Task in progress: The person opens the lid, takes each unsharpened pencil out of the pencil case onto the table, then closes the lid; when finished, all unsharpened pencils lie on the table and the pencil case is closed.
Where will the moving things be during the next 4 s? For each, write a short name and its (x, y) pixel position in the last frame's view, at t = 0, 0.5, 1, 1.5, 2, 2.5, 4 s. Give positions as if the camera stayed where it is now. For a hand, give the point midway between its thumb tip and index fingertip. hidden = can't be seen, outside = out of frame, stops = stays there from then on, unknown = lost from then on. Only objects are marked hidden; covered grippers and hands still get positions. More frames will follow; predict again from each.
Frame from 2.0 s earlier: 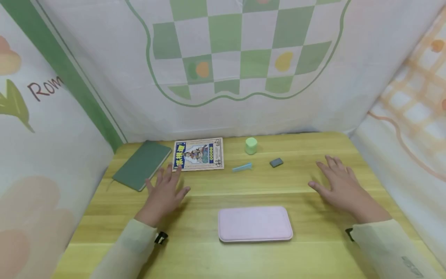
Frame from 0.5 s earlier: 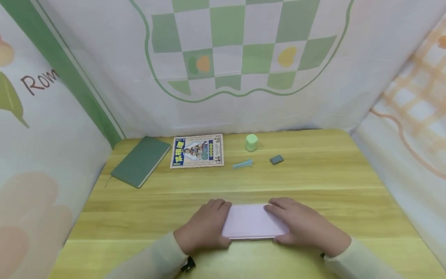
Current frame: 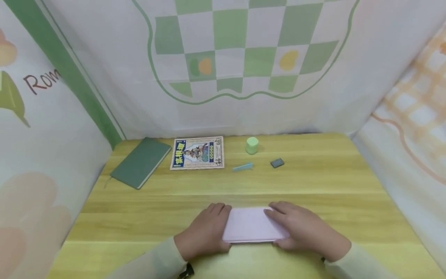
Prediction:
pink pencil case: (254, 225) (255, 224) (254, 223) (255, 213) stops
right hand: (279, 225) (281, 224) (285, 208) (291, 188) (287, 185) (288, 201) (277, 222)

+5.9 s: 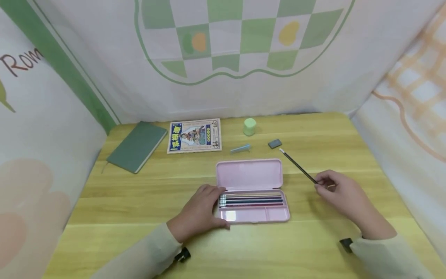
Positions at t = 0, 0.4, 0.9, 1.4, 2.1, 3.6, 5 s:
dark olive striped pencil: (303, 171) (317, 170) (320, 174) (321, 176) stops
right hand: (324, 185) (334, 184) (338, 184) (339, 185) (286, 195) (264, 201) (278, 201)

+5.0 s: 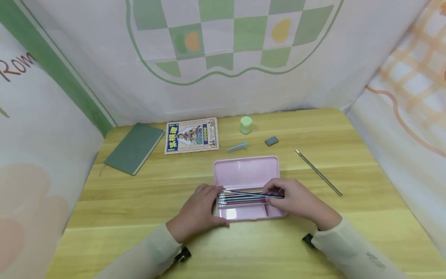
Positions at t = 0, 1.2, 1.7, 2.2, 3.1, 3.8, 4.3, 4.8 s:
dark blue striped pencil: (254, 194) (329, 168) (325, 173) (322, 174) (326, 172) stops
right hand: (276, 197) (342, 170) (339, 171) (335, 171) (268, 198) (265, 200) stops

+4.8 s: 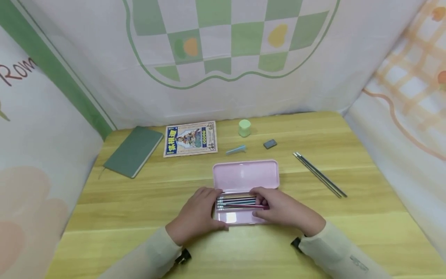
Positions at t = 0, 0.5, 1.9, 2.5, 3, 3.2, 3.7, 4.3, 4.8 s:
red striped pencil: (248, 207) (250, 204) (323, 162) (324, 171) stops
right hand: (261, 204) (266, 207) (333, 167) (334, 171) (328, 169) (304, 178) (276, 197) (268, 200) (265, 198)

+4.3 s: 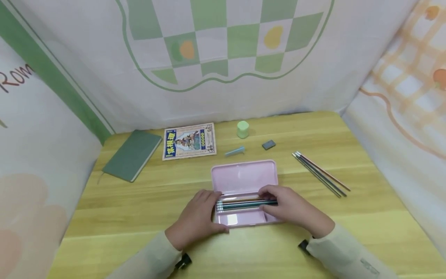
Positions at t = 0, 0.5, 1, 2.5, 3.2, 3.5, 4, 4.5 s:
dark purple striped pencil: hidden (248, 204) (248, 207) (276, 179) (322, 159) (327, 164) (326, 170) (325, 170)
right hand: (268, 201) (265, 199) (267, 206) (300, 185) (341, 165) (344, 167) (341, 171) (340, 169)

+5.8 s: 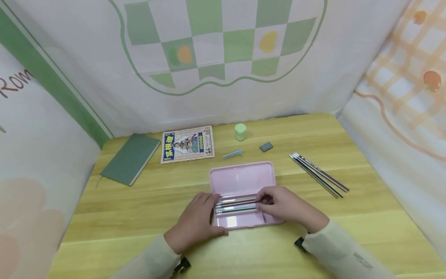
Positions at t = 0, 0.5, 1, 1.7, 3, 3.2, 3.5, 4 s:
teal striped pencil: (247, 209) (247, 211) (246, 209) (246, 202) (327, 161) (326, 162) (326, 165) (324, 168)
right hand: (265, 205) (263, 210) (264, 210) (267, 203) (342, 164) (342, 166) (341, 168) (338, 171)

